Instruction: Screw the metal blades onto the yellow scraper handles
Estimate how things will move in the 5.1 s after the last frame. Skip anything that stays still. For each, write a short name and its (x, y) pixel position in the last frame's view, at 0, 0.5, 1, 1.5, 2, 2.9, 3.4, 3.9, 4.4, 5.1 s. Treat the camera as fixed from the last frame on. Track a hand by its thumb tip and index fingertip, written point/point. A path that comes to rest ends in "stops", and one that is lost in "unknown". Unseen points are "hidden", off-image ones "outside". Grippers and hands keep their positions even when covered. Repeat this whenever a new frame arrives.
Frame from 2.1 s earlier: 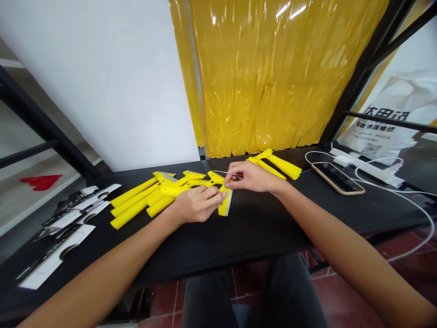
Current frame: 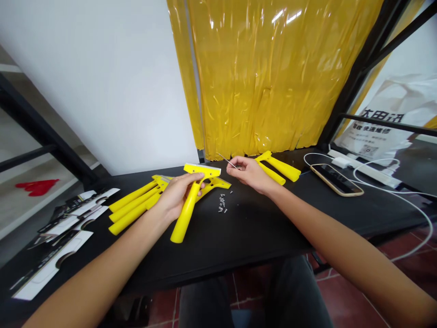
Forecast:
yellow scraper with blade: (193, 195) (196, 196) (198, 198) (200, 199) (200, 201) (190, 192) (190, 192) (186, 188) (182, 185) (182, 182)
small screwdriver: (235, 166) (233, 167) (226, 177) (226, 179) (225, 178) (222, 175) (220, 174) (225, 169) (221, 171) (219, 173)
left hand: (207, 175)/(205, 177) (211, 179)/(210, 181) (213, 180)/(212, 183) (214, 181)/(213, 185) (217, 186)/(215, 191) (204, 174)/(201, 176) (203, 173)/(201, 178) (196, 171)/(197, 180) (194, 169)/(194, 175) (193, 168)/(193, 174)
right hand: (226, 172)/(230, 172) (227, 170)/(226, 171) (217, 181)/(218, 180) (216, 181)/(221, 183) (215, 189)/(224, 185) (223, 178)/(216, 175) (225, 179)/(217, 173) (229, 167)/(224, 165) (225, 170)/(226, 178) (222, 174)/(222, 182)

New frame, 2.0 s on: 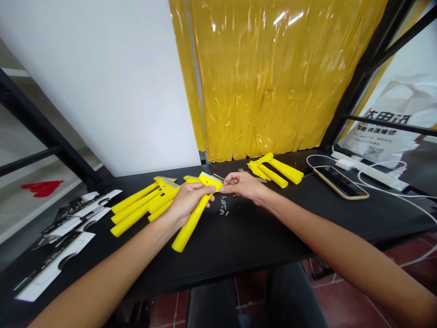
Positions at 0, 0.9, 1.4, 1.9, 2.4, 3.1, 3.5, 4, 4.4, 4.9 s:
yellow scraper with blade: (201, 203) (191, 194) (191, 194) (187, 190) (184, 187) (184, 184) (183, 184) (184, 180) (184, 179) (188, 179)
small screwdriver: (226, 180) (223, 177) (221, 176) (226, 171) (222, 173) stops
left hand: (218, 188)/(216, 193) (205, 176)/(202, 178) (204, 176)/(202, 181) (198, 173)/(198, 182) (195, 171)/(195, 177) (194, 170)/(194, 176) (194, 170)/(194, 176) (194, 171)/(195, 176) (194, 172)/(195, 176) (197, 175)/(199, 171)
right hand: (217, 191)/(225, 188) (224, 180)/(217, 177) (227, 182)/(219, 175) (230, 169)/(226, 167) (226, 172)/(227, 180) (223, 176)/(223, 185) (225, 173)/(226, 181) (224, 173)/(224, 185) (224, 174)/(221, 181) (225, 169)/(228, 184)

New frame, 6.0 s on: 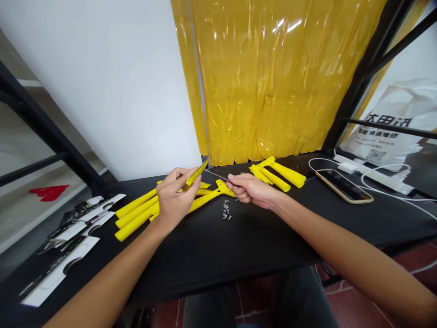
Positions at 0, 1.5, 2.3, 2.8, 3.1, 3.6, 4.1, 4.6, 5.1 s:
yellow scraper with blade: (190, 182) (194, 185) (188, 190) (186, 178) (193, 175) (201, 182) (202, 180) (202, 191) (205, 192)
small screwdriver: (226, 179) (223, 180) (231, 167) (240, 183) (234, 198) (226, 214) (224, 213) (229, 196) (226, 201)
left hand: (198, 178)/(201, 171) (199, 182)/(203, 170) (200, 174)/(196, 170) (198, 173)/(195, 166) (197, 178)/(207, 166) (205, 185)/(213, 177) (205, 184)/(213, 178) (211, 192)/(218, 186) (212, 194)/(219, 190)
right hand: (227, 175)/(231, 189) (224, 183)/(226, 195) (232, 171)/(229, 181) (229, 191)/(238, 197) (233, 205)/(230, 204) (228, 216)/(222, 216) (227, 213)/(226, 214) (226, 193)/(224, 192) (227, 192)/(223, 195)

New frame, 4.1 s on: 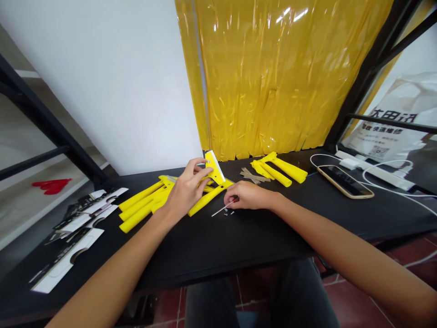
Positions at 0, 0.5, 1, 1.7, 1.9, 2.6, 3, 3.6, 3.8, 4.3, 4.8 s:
yellow scraper with blade: (204, 174) (204, 185) (207, 186) (208, 188) (208, 187) (199, 196) (207, 202) (209, 205) (208, 205) (196, 192) (197, 192)
small screwdriver: (226, 207) (231, 190) (228, 195) (229, 176) (235, 171) (238, 186) (234, 178) (234, 174) (233, 171) (225, 170) (225, 171)
left hand: (207, 178)/(215, 172) (213, 186)/(220, 180) (214, 188)/(221, 184) (218, 190)/(221, 186) (218, 191)/(226, 186) (213, 179)/(211, 172) (226, 184)/(220, 180) (227, 188)/(223, 182) (227, 186)/(222, 181) (209, 175)/(206, 170) (210, 175)/(207, 170)
right hand: (229, 207)/(228, 208) (228, 187)/(226, 186) (229, 186)/(225, 189) (224, 188)/(222, 178) (223, 183)/(224, 174) (236, 193)/(236, 193) (225, 180)/(225, 179) (223, 181)/(228, 181) (222, 179)/(228, 176) (232, 173)/(224, 172) (231, 175)/(224, 174)

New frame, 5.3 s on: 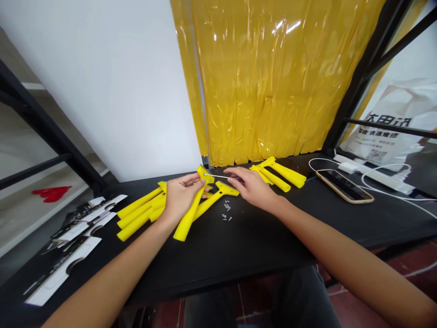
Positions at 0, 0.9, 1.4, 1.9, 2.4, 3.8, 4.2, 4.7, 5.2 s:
left hand: (208, 180)/(206, 176) (204, 182)/(199, 171) (202, 182)/(198, 170) (204, 182)/(200, 170) (202, 180)/(199, 169) stops
right hand: (229, 180)/(223, 175) (230, 172)/(229, 177) (231, 171)/(230, 182) (223, 182)/(229, 182) (227, 176)/(226, 181) (230, 175)/(229, 186) (229, 178)/(232, 186) (227, 181)/(230, 186) (226, 183)/(226, 182)

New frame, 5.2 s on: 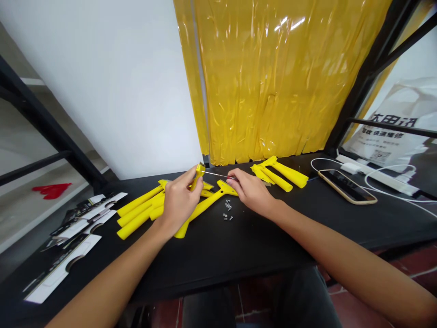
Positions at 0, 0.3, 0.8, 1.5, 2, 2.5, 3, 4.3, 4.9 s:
yellow scraper with blade: (191, 196) (191, 194) (185, 199) (179, 193) (175, 190) (175, 209) (172, 231) stops
small screwdriver: (225, 176) (227, 179) (224, 181) (238, 167) (286, 163) (281, 154) hidden (260, 174) (247, 170)
yellow scraper handle: (287, 171) (287, 171) (287, 171) (287, 171) (288, 172) (278, 161) hidden (203, 201) (202, 204)
metal scraper blade: hidden hidden hidden hidden hidden hidden hidden (253, 176) (236, 177)
left hand: (200, 178)/(202, 165) (202, 180)/(204, 168) (202, 180)/(205, 168) (195, 174)/(193, 168) (185, 182)/(181, 166) (189, 187)/(187, 171) (209, 178)/(209, 179) (219, 188)/(215, 198) (221, 193)/(220, 195)
right hand: (227, 182)/(227, 181) (230, 177)/(234, 189) (226, 186)/(232, 189) (241, 171)/(238, 175) (280, 169)/(286, 167) (271, 161)/(276, 165) unknown

